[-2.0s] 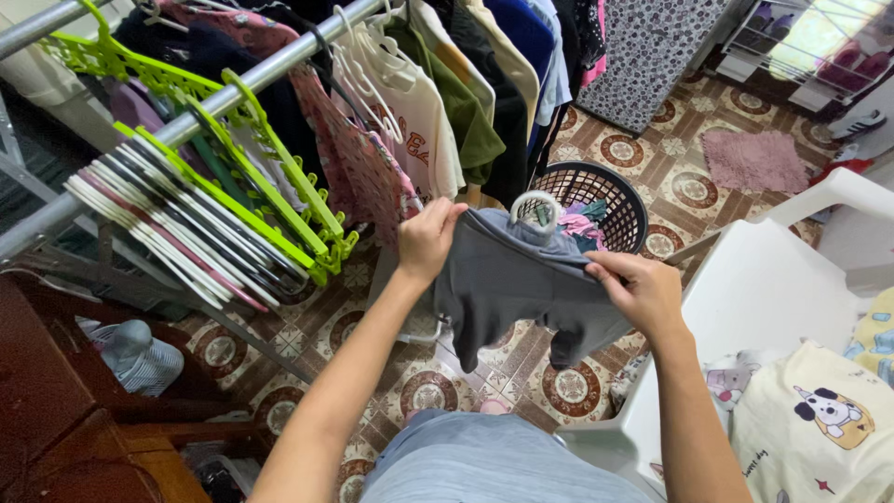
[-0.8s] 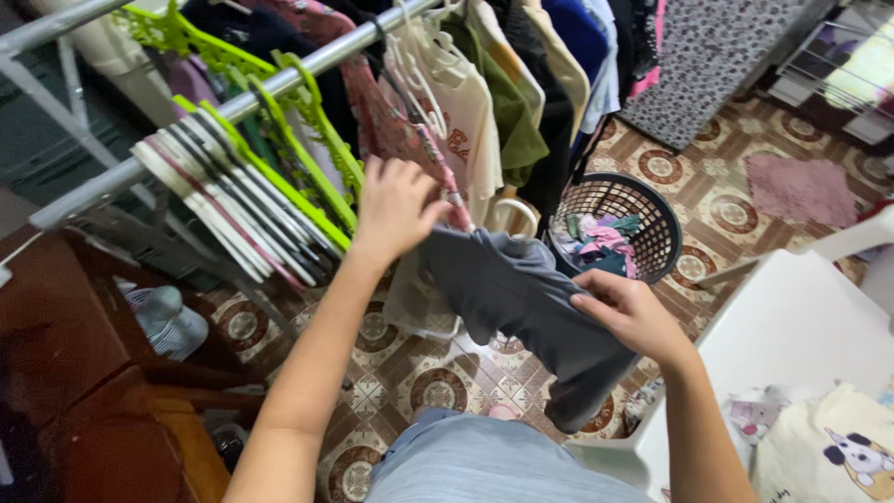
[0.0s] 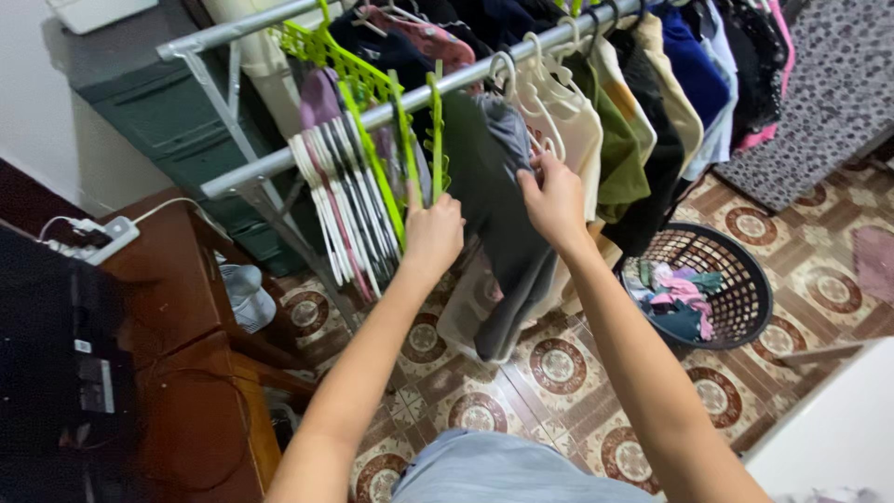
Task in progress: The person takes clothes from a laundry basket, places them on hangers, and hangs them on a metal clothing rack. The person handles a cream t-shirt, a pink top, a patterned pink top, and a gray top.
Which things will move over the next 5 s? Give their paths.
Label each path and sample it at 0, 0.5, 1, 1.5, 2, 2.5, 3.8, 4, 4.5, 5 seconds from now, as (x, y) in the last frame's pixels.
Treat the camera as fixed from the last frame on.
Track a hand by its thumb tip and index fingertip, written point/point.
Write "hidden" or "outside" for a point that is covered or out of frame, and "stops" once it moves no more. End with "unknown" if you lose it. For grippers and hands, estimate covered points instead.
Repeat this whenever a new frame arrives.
gray garment on a hanger: (503, 210) (477, 198) (473, 208) (423, 298) stops
lime green plastic hangers: (402, 161) (385, 173) (389, 187) (421, 191) (421, 191) hidden hidden hidden hidden hidden
small light pink garment: (684, 293) (684, 293) (684, 293) (684, 293) (684, 293) (684, 293) (684, 293) (652, 264) (635, 310) (616, 343)
small purple garment: hidden hidden hidden hidden hidden hidden (638, 281) (643, 289) (644, 316) (637, 320)
left hand: (460, 222)/(452, 216) (417, 218)/(418, 210) (414, 233)/(413, 216) (470, 250)/(458, 225) (650, 236)/(657, 237) (686, 212)/(692, 216) (594, 310)/(591, 307) (596, 311)/(592, 309) (598, 307)/(594, 302) (600, 319)/(592, 320)
right hand: (521, 172)/(533, 168) (489, 152)/(499, 146) (478, 164)/(491, 151) (557, 219)/(565, 198) (718, 272)/(716, 266) (772, 260)/(765, 260) (626, 289)/(628, 284) (618, 291)/(621, 280) (607, 317)/(620, 322) (607, 356)/(597, 342)

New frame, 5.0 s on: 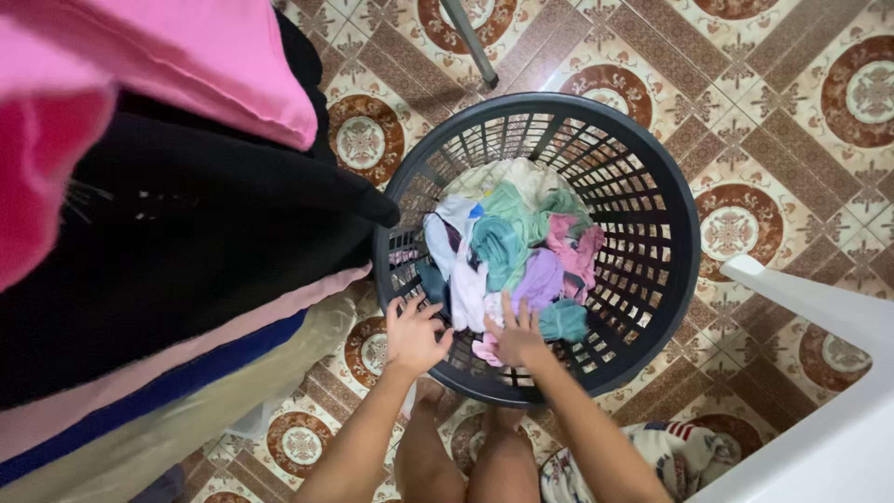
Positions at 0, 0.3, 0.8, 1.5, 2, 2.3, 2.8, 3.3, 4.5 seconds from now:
cream garment: (506, 179) (506, 179) (503, 174) (440, 310) (469, 406) (401, 404) outside outside hidden
mint green garment: (514, 217) (509, 211) (542, 325) (542, 325) (542, 325) (542, 325) (542, 325) hidden hidden
left hand: (450, 333)/(439, 333) (449, 329)/(440, 325) (450, 320)/(439, 316) (436, 316)/(423, 292) (421, 344)/(429, 284) (421, 349)/(432, 285) (429, 354)/(471, 350) (506, 448)/(541, 381) unknown
right hand: (492, 351)/(483, 318) (505, 238)/(508, 237) (525, 197)/(548, 181) (452, 354)/(479, 321) (557, 376)/(579, 326) (535, 425)/(536, 358) (513, 438)/(572, 392) outside unknown

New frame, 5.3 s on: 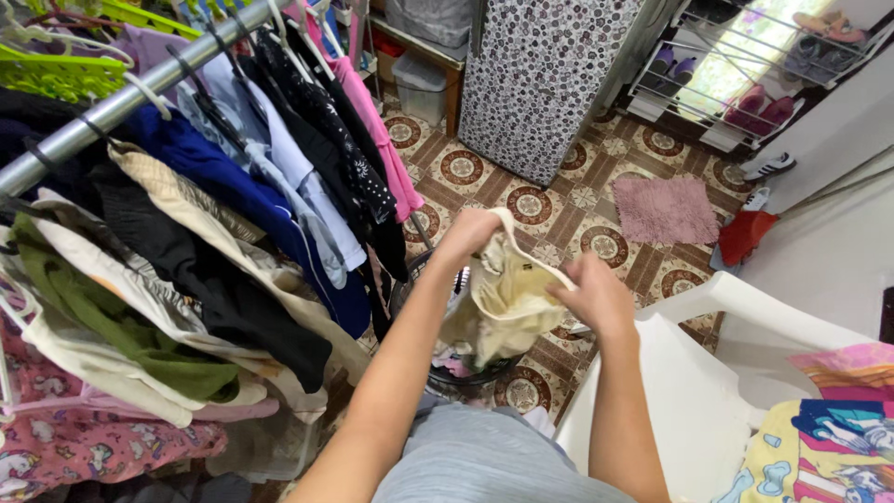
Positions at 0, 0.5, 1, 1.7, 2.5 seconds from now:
cream garment: (510, 293) (495, 288) (487, 293) (488, 300) (492, 286)
left hand: (502, 225)/(503, 236) (486, 249)/(480, 234) (482, 257)/(475, 245) (476, 291)/(464, 274) (453, 255)/(452, 250)
right hand: (543, 284)/(569, 273) (548, 236)/(544, 239) (527, 262)/(528, 268) (535, 271)/(536, 268) (506, 261)/(505, 246)

